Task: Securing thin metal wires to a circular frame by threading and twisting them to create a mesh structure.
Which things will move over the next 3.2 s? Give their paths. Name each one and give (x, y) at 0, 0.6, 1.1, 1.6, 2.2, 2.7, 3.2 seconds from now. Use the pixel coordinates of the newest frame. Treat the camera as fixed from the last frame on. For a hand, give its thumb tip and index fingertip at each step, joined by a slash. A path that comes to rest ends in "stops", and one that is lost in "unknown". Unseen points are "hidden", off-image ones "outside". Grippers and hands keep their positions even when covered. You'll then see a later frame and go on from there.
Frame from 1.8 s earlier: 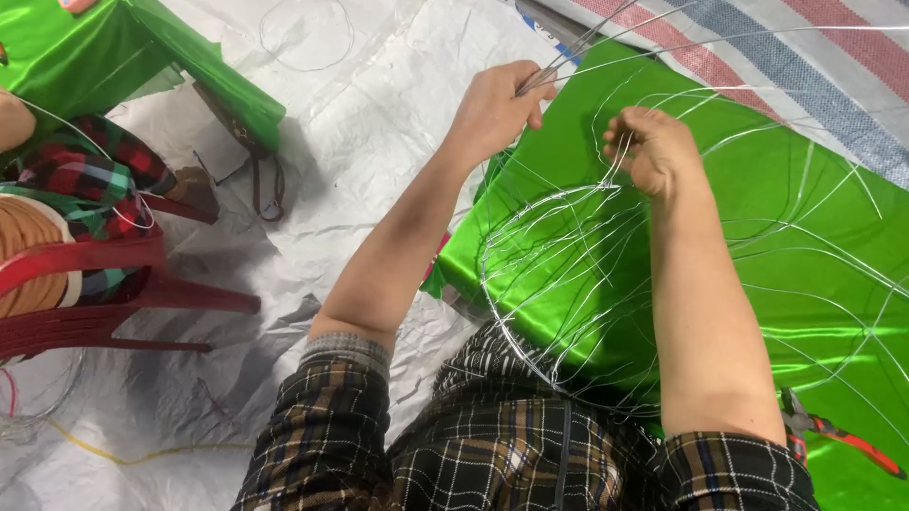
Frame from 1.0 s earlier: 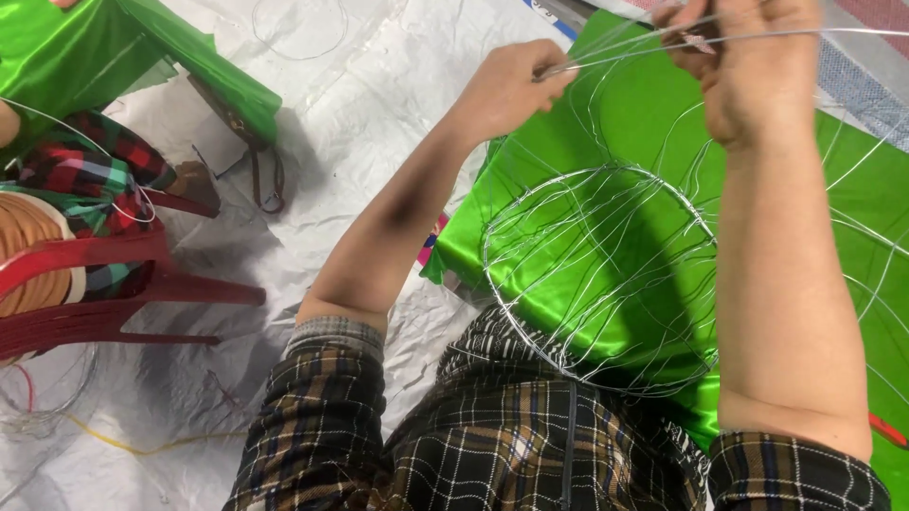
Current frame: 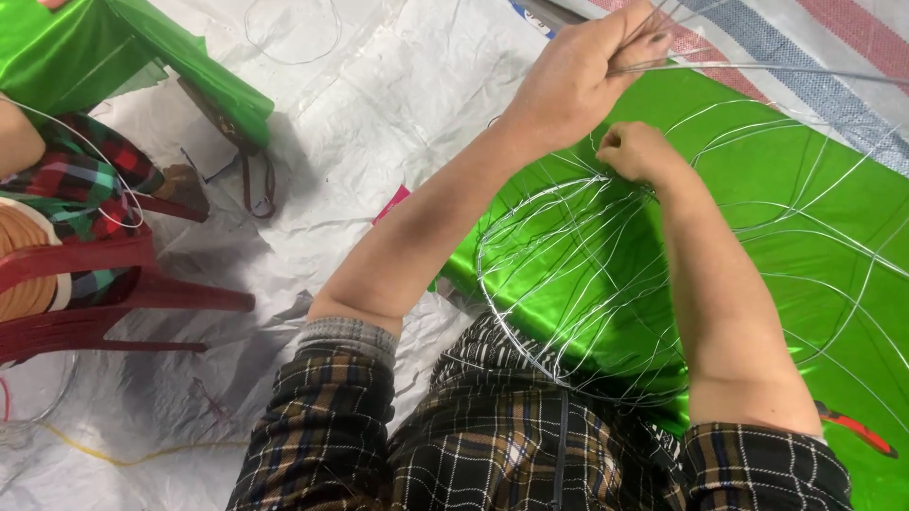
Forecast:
circular wire frame with mesh: (596, 288) (608, 294) (613, 293) (613, 293) (587, 282) (567, 286) (581, 288)
bunch of long thin metal wires: (642, 54) (656, 51) (654, 57) (651, 86) (623, 72) hidden hidden
left hand: (665, 51)/(631, 64) (654, 68)/(659, 59) (646, 78)/(668, 57) (666, 86)/(681, 85) (664, 71)/(669, 55) unknown
right hand: (600, 154)/(602, 154) (605, 150)/(622, 145) (655, 119)/(754, 100) (623, 85)/(697, 78) (636, 136)/(657, 136) (579, 168)/(576, 160) (599, 153)/(599, 158)

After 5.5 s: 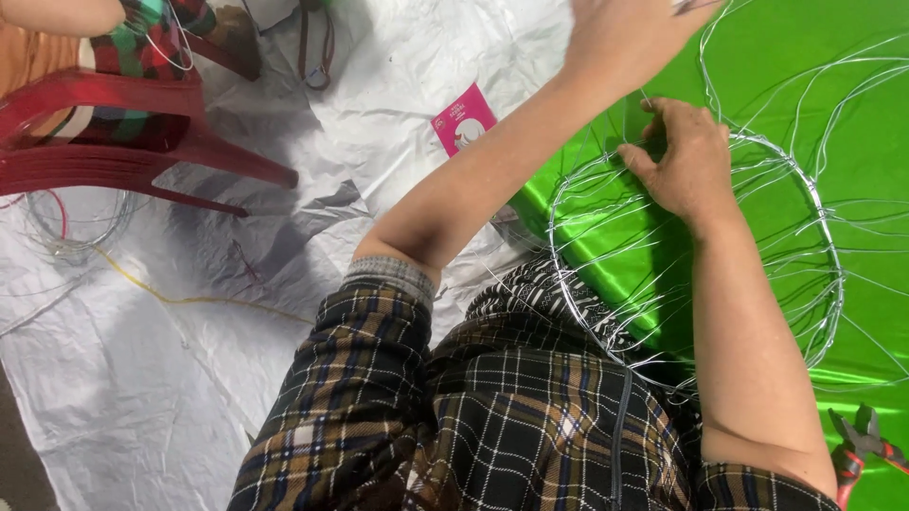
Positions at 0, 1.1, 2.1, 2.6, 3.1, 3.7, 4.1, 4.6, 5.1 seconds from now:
circular wire frame with mesh: (693, 260) (685, 267) (686, 265) (689, 264) (691, 268) (685, 268) (692, 275) (704, 280) (704, 280)
bunch of long thin metal wires: hidden (584, 70) (648, 42) outside outside outside outside outside outside
right hand: (624, 147)/(645, 112) (632, 136)/(635, 134) (626, 135)/(627, 132) (621, 135)/(630, 135) (638, 127)/(644, 120) (710, 79)/(706, 81) (768, 35)/(771, 37) outside outside

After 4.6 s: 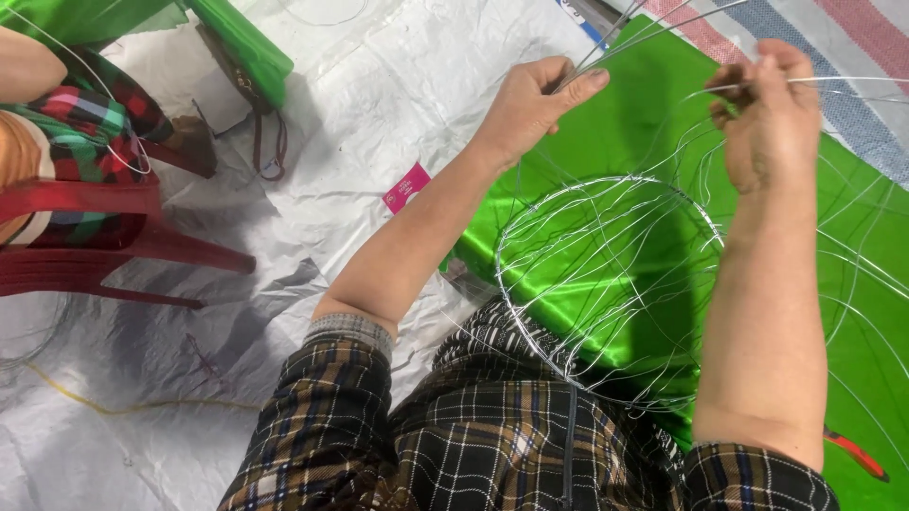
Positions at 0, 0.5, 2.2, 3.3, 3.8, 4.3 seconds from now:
bunch of long thin metal wires: (585, 65) (580, 57) (737, 7) (773, 12) (760, 19) outside
left hand: (600, 80)/(563, 102) (604, 62)/(572, 90) (731, 24)/(731, 37) (757, 24)/(776, 19) (767, 29)/(784, 39) outside/(786, 16)
right hand: (767, 61)/(761, 52) outside unknown

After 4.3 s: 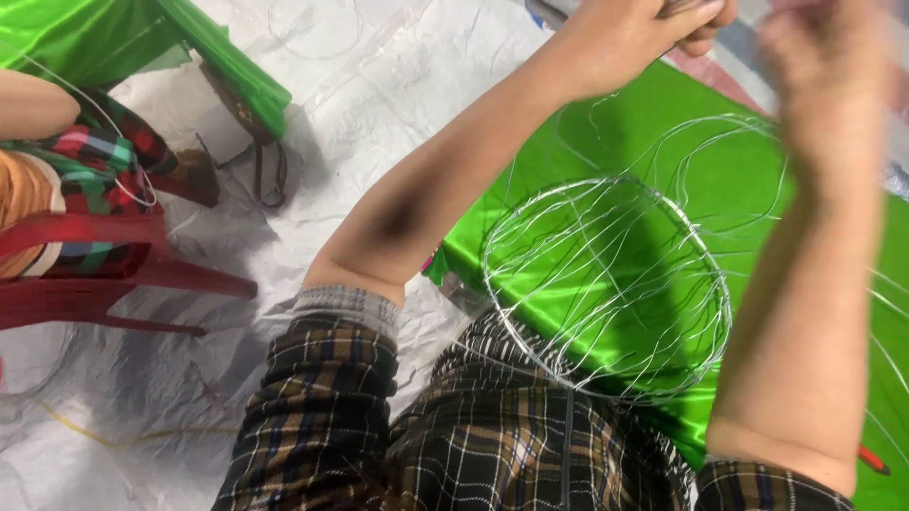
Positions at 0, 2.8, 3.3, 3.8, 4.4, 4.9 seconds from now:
bunch of long thin metal wires: (689, 7) outside outside (643, 4) outside outside
left hand: (719, 5)/(717, 30) (760, 18)/(716, 3) (739, 13)/outside outside/(647, 8) outside/(671, 9) outside
right hand: (724, 61)/(735, 24) (673, 29)/(667, 36) (611, 99)/(609, 77) (630, 96)/(624, 102) (553, 140)/(550, 113) (594, 121)/(588, 107)

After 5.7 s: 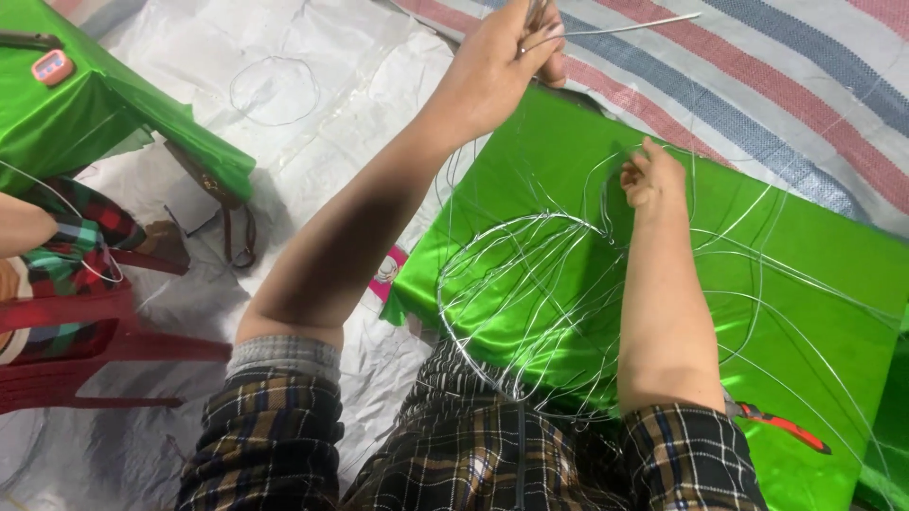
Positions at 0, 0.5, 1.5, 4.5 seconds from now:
bunch of long thin metal wires: (537, 23) (533, 30) (650, 39) (593, 66)
left hand: (556, 39)/(557, 39) (552, 46)/(546, 59) (650, 77)/(658, 78) (609, 48)/(587, 61)
right hand: (646, 142)/(653, 153) (658, 51)/(647, 39) (717, 2)/(692, 26) (605, 152)/(608, 160)

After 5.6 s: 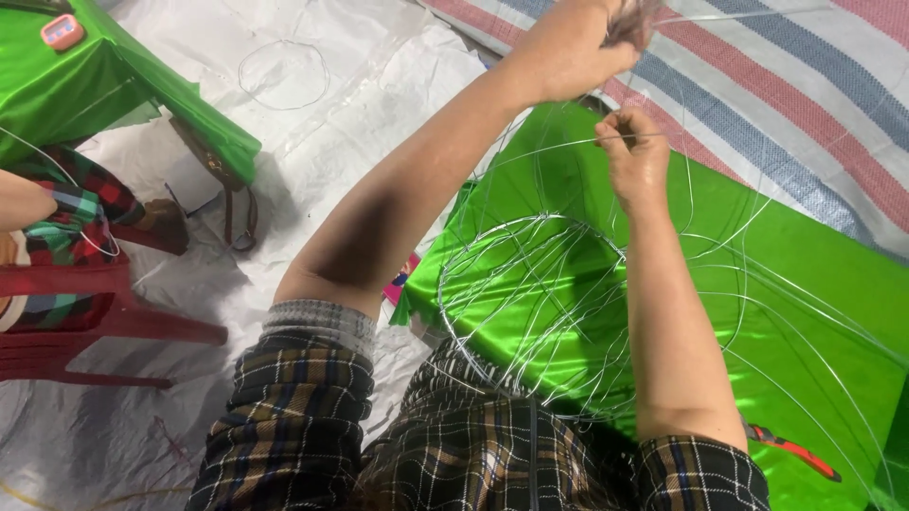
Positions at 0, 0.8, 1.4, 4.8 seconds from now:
left hand: (624, 50)/(635, 52) (651, 35)/(662, 28) (682, 38)/(673, 28) unknown
right hand: (600, 129)/(603, 129) (652, 112)/(663, 121) (637, 110)/(619, 117) (670, 366)/(670, 357)

